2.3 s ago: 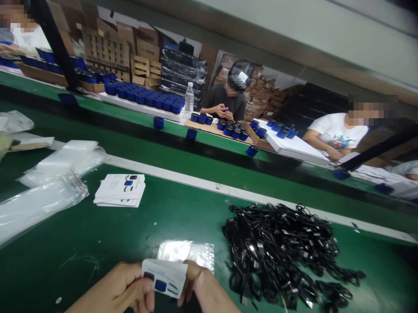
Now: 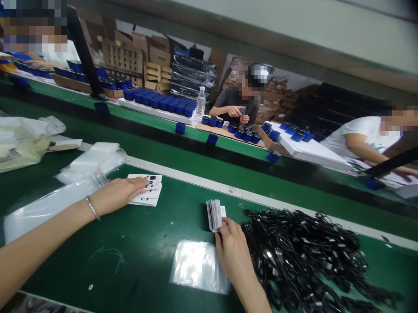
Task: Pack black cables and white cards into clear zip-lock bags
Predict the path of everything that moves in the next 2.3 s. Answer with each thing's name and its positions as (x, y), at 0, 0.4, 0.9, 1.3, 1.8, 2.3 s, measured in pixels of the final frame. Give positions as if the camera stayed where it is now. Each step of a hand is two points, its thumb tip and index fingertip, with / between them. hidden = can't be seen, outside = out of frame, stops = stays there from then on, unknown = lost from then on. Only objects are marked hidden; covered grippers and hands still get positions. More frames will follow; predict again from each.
second bunch of white cards: hidden (146, 182) (168, 247) (147, 271) (143, 273) (160, 260)
left hand: (148, 191)/(149, 182) (136, 188)/(147, 178) (138, 270)/(148, 234) (129, 259)/(135, 255) (130, 258)/(136, 259) (140, 253)/(152, 239)
right hand: (222, 233)/(215, 226) (225, 239)/(217, 231) (174, 254)/(170, 259) (155, 284)/(161, 251) (155, 276)/(149, 267) (175, 272)/(162, 272)

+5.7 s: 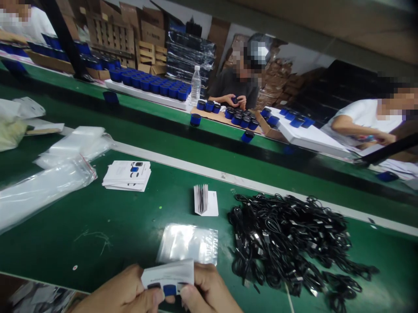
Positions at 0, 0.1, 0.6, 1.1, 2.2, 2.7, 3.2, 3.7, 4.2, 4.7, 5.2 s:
second bunch of white cards: (168, 277) (168, 278) (175, 294) (183, 260) (209, 201) (204, 201) hidden hidden hidden hidden hidden
clear zip-lock bag: hidden hidden hidden hidden hidden hidden (186, 245) (185, 245) (189, 238) (177, 239) (180, 234)
right hand: (184, 286)/(166, 310) (183, 291)/(173, 299) (188, 307)/outside (192, 260)/(184, 272) (220, 203)/(216, 200) (215, 217)/(211, 210) (208, 259)/(204, 237) (200, 266)/(197, 248) (197, 257)/(210, 235) (194, 252)/(195, 266) (186, 252)/(189, 243)

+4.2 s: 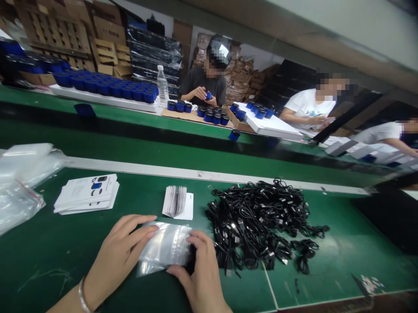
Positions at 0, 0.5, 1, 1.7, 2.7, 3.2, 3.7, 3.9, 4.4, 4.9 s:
clear zip-lock bag: (165, 248) (150, 252) (154, 246) (153, 247) (142, 252) (146, 252) (148, 251) (147, 247) (133, 218) (120, 221)
folded white card: hidden hidden hidden hidden hidden hidden (183, 207) (184, 205) (131, 283) (146, 257)
left hand: (150, 235)/(157, 231) (128, 238)/(133, 234) (153, 265)/(159, 255) (152, 264)/(157, 266) (153, 269)/(155, 282) (139, 270)/(135, 289) (139, 261)/(133, 283) (139, 256)/(131, 279) (122, 236)/(121, 253) (121, 234)/(117, 249)
right hand: (177, 264)/(186, 239) (170, 261)/(171, 276) (162, 263)/(164, 253) (156, 269)/(154, 269) (161, 271)/(156, 283) (165, 266)/(159, 281) (181, 208)/(185, 205) (186, 207)/(185, 216) (153, 282)/(149, 285) (156, 271)/(152, 284)

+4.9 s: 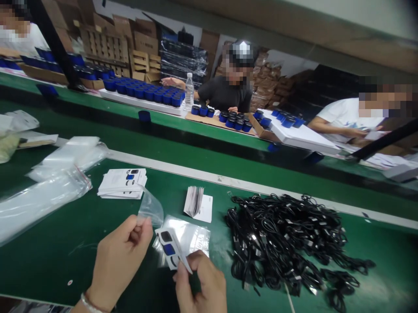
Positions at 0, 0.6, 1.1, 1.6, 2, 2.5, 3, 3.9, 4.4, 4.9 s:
clear zip-lock bag: (150, 211) (169, 218) (155, 243) (158, 241) (161, 239) (162, 239) (163, 237) (167, 234) (170, 238) (177, 261)
folded white card: (171, 249) (176, 243) (152, 245) (156, 242) (159, 239) (160, 237) (160, 235) (165, 232) (168, 237) (172, 260)
coiled black cable: hidden hidden hidden hidden (233, 217) (209, 254) (176, 250) (175, 249) (171, 244) (173, 255)
left hand: (151, 223)/(146, 236) (171, 243)/(167, 252) unknown
right hand: (180, 264)/(176, 276) (190, 258)/(180, 268) (177, 258)/(172, 249) (254, 208)/(249, 209) (233, 220)/(236, 217) (212, 249)/(213, 267) (183, 267)/(178, 245) (186, 267)/(181, 256) (182, 258)/(184, 256) (194, 256)/(204, 257)

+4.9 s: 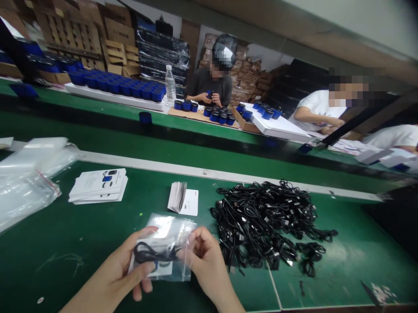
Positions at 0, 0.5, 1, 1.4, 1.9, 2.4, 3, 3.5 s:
clear zip-lock bag: (161, 258) (165, 254) (162, 260) (160, 248) (171, 269) (173, 265) (171, 269) (169, 266)
folded white card: (155, 258) (160, 252) (156, 260) (155, 247) (171, 273) (173, 270) (169, 284) (169, 270)
coiled black cable: (157, 253) (161, 251) (157, 258) (155, 251) (171, 273) (173, 268) (169, 284) (170, 270)
left hand: (153, 253)/(150, 229) (160, 250)/(155, 230) (160, 251)/(156, 239) (156, 243)/(157, 232) (162, 250)/(163, 254) (160, 251)/(155, 264) (165, 254)/(173, 258) (163, 250)/(162, 261)
right hand: (178, 250)/(189, 250) (186, 251)/(185, 252) (172, 259)/(177, 263) (179, 253)/(184, 242) (182, 254)/(189, 264) (191, 248)/(190, 256) (172, 253)/(171, 259) (181, 250)/(180, 260)

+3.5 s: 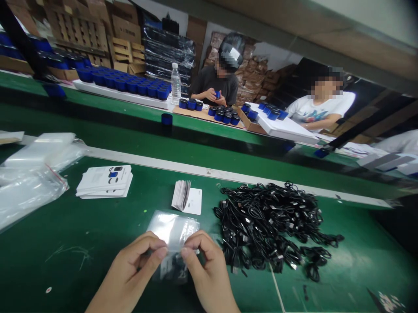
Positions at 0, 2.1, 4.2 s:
clear zip-lock bag: hidden (169, 239) (162, 243)
left hand: (167, 247)/(166, 258) (160, 270)/(166, 246) (161, 257)/(149, 278)
right hand: (186, 248)/(184, 258) (180, 246)/(174, 250) (173, 253)/(170, 268)

